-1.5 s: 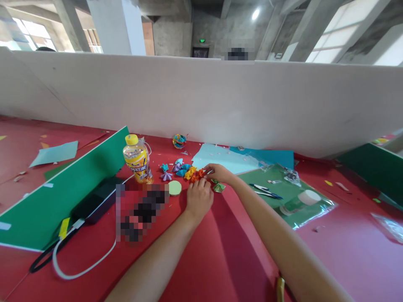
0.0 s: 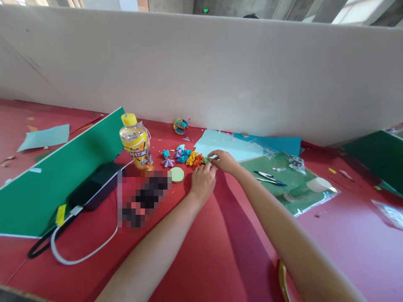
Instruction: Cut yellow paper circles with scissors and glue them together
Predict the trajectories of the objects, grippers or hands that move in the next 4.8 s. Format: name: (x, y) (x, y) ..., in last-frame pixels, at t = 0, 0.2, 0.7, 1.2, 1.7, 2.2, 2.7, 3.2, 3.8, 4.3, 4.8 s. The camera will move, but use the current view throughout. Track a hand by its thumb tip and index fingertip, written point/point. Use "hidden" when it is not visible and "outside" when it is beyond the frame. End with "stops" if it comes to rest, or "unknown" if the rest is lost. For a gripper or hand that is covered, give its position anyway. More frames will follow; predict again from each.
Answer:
left hand: (213, 171)/(215, 171) (210, 170)/(212, 169) (221, 179)/(222, 178) (222, 181)/(220, 179) (223, 182)/(221, 180) (217, 170)/(217, 172) (186, 148)/(183, 146) (179, 148)/(177, 145) (185, 142)/(185, 142) (188, 148)/(186, 148) (176, 141)/(172, 140)
right hand: (211, 160)/(207, 158) (211, 159)/(206, 156) (220, 158)/(215, 154) (212, 166)/(210, 165) (211, 164)/(205, 161) (227, 163)/(222, 160) (231, 163)/(225, 161) stops

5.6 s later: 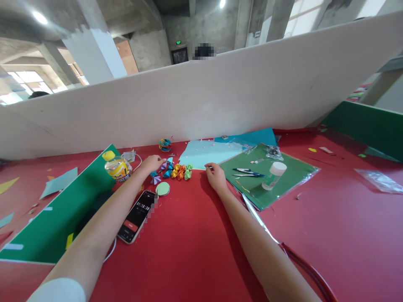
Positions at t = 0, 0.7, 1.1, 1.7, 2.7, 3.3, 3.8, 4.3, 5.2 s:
purple paper flower: (156, 180) (155, 170) (163, 169) (164, 173) stops
left hand: (166, 160)/(161, 164) (155, 171)/(153, 169) (161, 170)/(158, 169) (158, 172)/(156, 171) (162, 158)/(159, 155) (158, 165)/(156, 164) (157, 167)/(154, 165) unknown

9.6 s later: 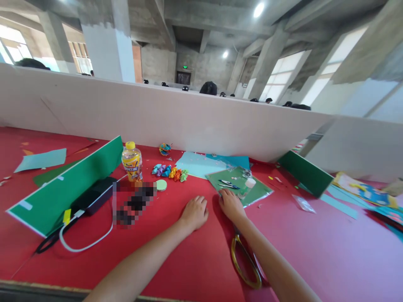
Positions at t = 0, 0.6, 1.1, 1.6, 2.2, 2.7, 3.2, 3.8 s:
left hand: (207, 208)/(209, 203) (215, 193)/(216, 192) (216, 193)/(218, 191) (216, 193)/(218, 187) (217, 192)/(218, 189) (217, 192)/(220, 189) (218, 187)/(219, 189) (228, 184)/(225, 185)
right hand: (220, 197)/(216, 193) (220, 190)/(220, 188) (226, 184)/(226, 188) (223, 188)/(224, 189) (221, 186)/(223, 190) (223, 188)/(224, 193) stops

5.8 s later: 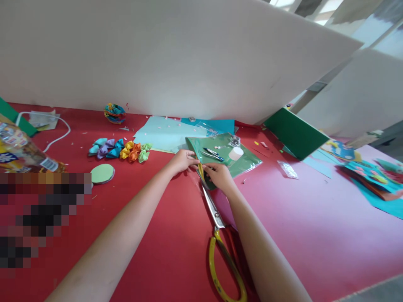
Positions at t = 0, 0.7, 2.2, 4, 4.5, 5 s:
light blue paper sheets: (165, 134) (165, 134) (175, 131) (180, 128) stops
plastic sleeve of colored paper with green top sheet: (223, 156) (223, 157) (224, 157) (228, 155) (230, 158) (231, 160)
yellow paper sheet: (201, 172) (200, 172) (191, 161) (195, 161) stops
left hand: (201, 161)/(200, 161) (202, 161)/(200, 162) (173, 151)/(172, 144) unknown

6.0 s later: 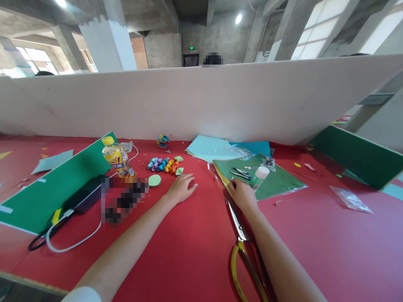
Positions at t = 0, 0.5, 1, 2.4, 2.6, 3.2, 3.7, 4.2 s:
yellow paper sheet: (222, 176) (222, 177) (222, 175) (225, 176) (228, 177) (231, 178) stops
left hand: (196, 184)/(195, 177) (197, 177)/(196, 174) (187, 147)/(184, 145) (222, 168)/(220, 170) (240, 175)/(237, 178) (239, 173)/(235, 173) stops
right hand: (231, 183)/(229, 185) (230, 183)/(229, 185) (231, 182)/(229, 184) (233, 179)/(231, 183) (236, 178)/(232, 180) (236, 176)/(232, 177) stops

